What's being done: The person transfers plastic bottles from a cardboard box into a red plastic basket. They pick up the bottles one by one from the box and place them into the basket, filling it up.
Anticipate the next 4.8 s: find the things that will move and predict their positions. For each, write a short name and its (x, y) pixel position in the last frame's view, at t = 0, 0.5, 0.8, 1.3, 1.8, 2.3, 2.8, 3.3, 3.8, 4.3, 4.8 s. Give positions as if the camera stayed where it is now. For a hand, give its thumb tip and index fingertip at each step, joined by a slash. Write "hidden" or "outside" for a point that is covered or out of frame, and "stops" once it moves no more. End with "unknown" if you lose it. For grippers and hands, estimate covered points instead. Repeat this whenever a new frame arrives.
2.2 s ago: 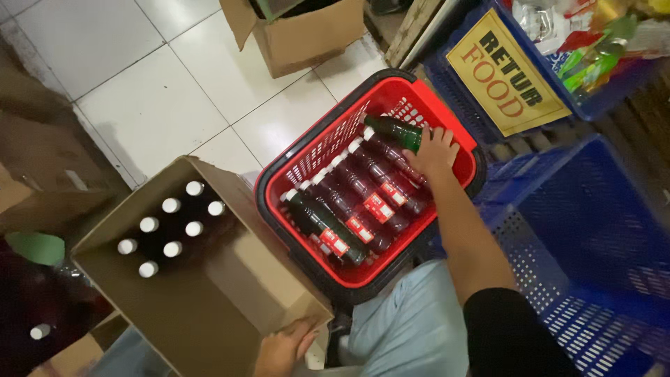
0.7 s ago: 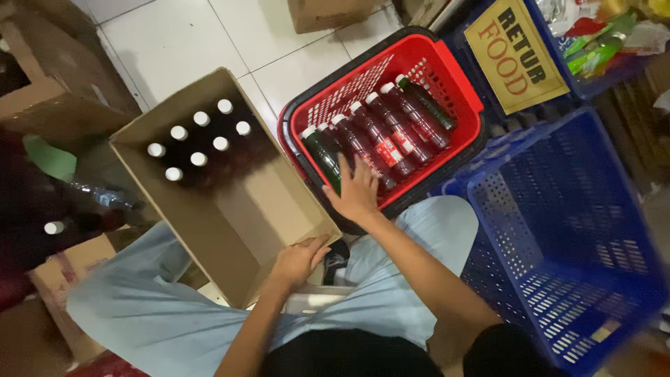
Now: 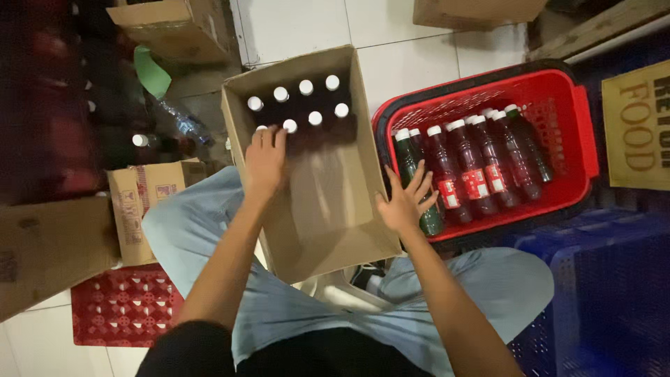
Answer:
red drink bottle with white cap: (269, 150) (277, 167) (287, 175) (334, 219) (342, 247) (398, 213) (443, 181) (443, 176) (446, 183) stops
left hand: (278, 150)/(283, 136) (273, 163)/(270, 153) (283, 170)/(278, 177) (322, 237)/(307, 229) (341, 210)/(340, 213) (326, 234)/(321, 206) (313, 243)/(307, 220) (313, 239)/(314, 221) (309, 233)/(310, 217) (310, 169)/(300, 149) (304, 146)/(293, 119)
right hand: (379, 201)/(389, 173) (379, 199)/(389, 171) (378, 199)/(389, 174) (360, 221)/(365, 197) (357, 274)/(344, 255) (405, 249)/(408, 239) (441, 213)/(465, 198) (448, 203)/(462, 193) (407, 206)/(425, 181) (387, 212)/(414, 175) (388, 207)/(416, 170)

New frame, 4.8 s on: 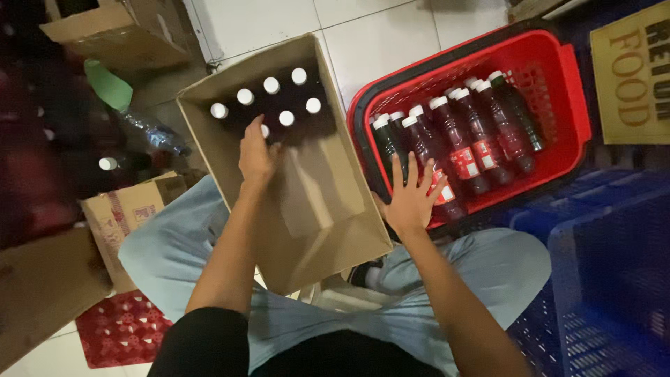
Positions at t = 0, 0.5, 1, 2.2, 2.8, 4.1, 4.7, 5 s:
red drink bottle with white cap: (272, 142) (278, 165) (307, 254) (389, 218) (460, 153) (461, 160) stops
left hand: (277, 148)/(261, 121) (268, 159)/(254, 154) (256, 218)/(263, 212) (349, 239)/(346, 215) (350, 272)/(347, 254) (318, 234)/(319, 219) (299, 135)/(287, 116) (296, 133)/(286, 120)
right hand: (374, 201)/(397, 160) (375, 204)/(398, 162) (363, 228)/(370, 201) (394, 259)/(395, 240) (457, 190)/(482, 169) (382, 200)/(385, 172) (374, 205)/(384, 161) (375, 205)/(384, 161)

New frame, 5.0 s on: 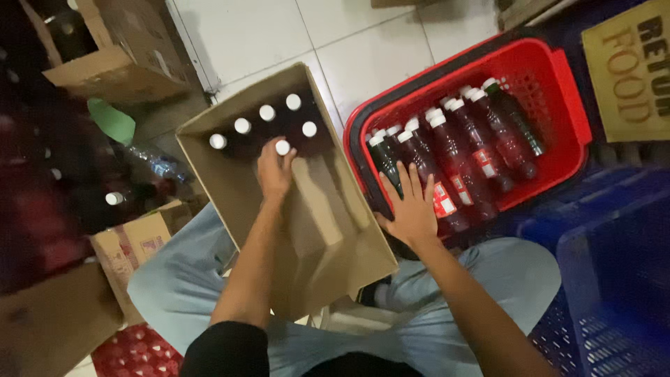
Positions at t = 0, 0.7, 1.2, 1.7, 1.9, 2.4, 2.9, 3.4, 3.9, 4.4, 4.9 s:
red drink bottle with white cap: (287, 156) (293, 257) (329, 325) (341, 320) (350, 303) (475, 175) (489, 158) (495, 162) stops
left hand: (293, 156)/(283, 144) (269, 247)/(258, 235) (287, 296)/(304, 286) (307, 295)/(322, 283) (313, 275)/(324, 250) (358, 301)/(350, 277) (328, 271)/(328, 255) (320, 272)/(319, 257) (325, 274)/(323, 259) (313, 222)/(310, 208) (325, 150)/(311, 131)
right hand: (377, 222)/(382, 178) (388, 213)/(394, 187) outside/(335, 359) outside/(347, 350) (368, 367)/(365, 331) (477, 224)/(497, 204) (491, 195)/(514, 177) (513, 189)/(519, 178) (432, 204)/(442, 184) (382, 223)/(383, 203) (380, 222)/(381, 193)

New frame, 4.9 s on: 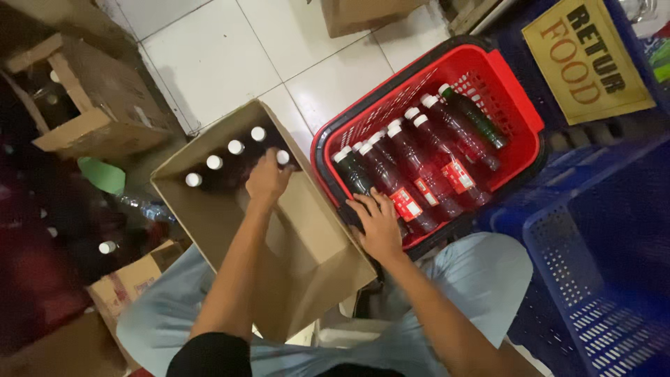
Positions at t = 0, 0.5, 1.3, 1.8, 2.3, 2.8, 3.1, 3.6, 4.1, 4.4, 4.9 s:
red drink bottle with white cap: (289, 164) (290, 181) (313, 324) (326, 316) (376, 238) (480, 129) (465, 140) (461, 138) (461, 133) (468, 138) (468, 138)
left hand: (292, 173)/(278, 157) (282, 189)/(269, 176) (255, 303)/(272, 285) (282, 293)/(293, 277) (359, 282)/(346, 255) (330, 295)/(326, 278) (340, 296)/(335, 280) (331, 297)/(329, 282) (332, 298)/(328, 281) (321, 295)/(322, 282) (282, 269)/(278, 256)
right hand: (353, 233)/(348, 205) (352, 233)/(349, 205) outside/(305, 351) outside/(323, 341) (384, 291)/(392, 248) (479, 160)/(508, 149) (476, 165)/(491, 150) (471, 161)/(485, 141) (478, 149)/(487, 139) (461, 151)/(467, 132) (341, 225)/(338, 206)

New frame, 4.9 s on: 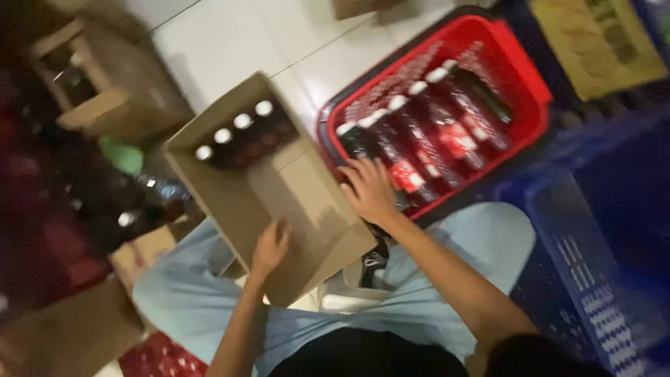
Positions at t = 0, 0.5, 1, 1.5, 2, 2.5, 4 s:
red drink bottle with white cap: (220, 159) (214, 160) (231, 171) (263, 198) (282, 271) (291, 277) (494, 100)
left hand: (287, 236)/(284, 225) (226, 158)/(199, 147) (233, 172)/(223, 165) (248, 206)/(237, 205) (232, 272)/(214, 242) (214, 259)/(233, 242) (308, 252)/(300, 241)
right hand: (343, 190)/(341, 172) (344, 202)/(336, 173) (344, 197)/(339, 172) (339, 205)/(337, 176) (327, 291)/(306, 272) (324, 360)/(317, 288) (493, 116)/(518, 104)

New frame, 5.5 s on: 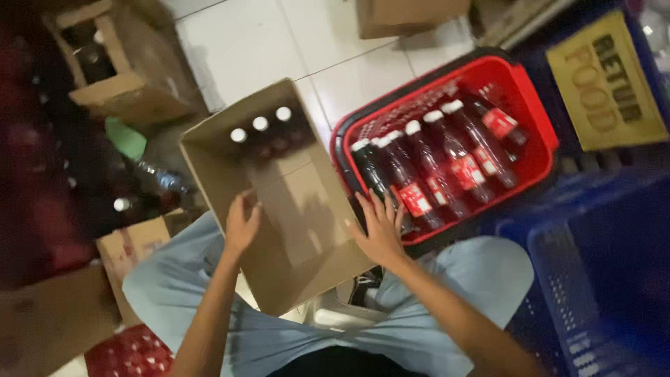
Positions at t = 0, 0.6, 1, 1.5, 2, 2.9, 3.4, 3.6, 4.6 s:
red drink bottle with white cap: (250, 149) (249, 150) (254, 157) (271, 203) (331, 292) (444, 172) (504, 135) stops
left hand: (258, 210)/(252, 196) (256, 152)/(244, 140) (255, 156)/(243, 148) (246, 205)/(239, 194) (286, 277)/(304, 262) (333, 294)/(328, 272) (325, 297)/(333, 280) (324, 299)/(328, 286) (310, 264)/(311, 254)
right hand: (351, 229)/(358, 198) (356, 233)/(352, 204) (358, 231)/(355, 205) (347, 237)/(351, 202) (351, 291)/(333, 291) (447, 208)/(469, 187) (502, 160)/(529, 142) (506, 155)/(530, 139) (339, 227)/(342, 193)

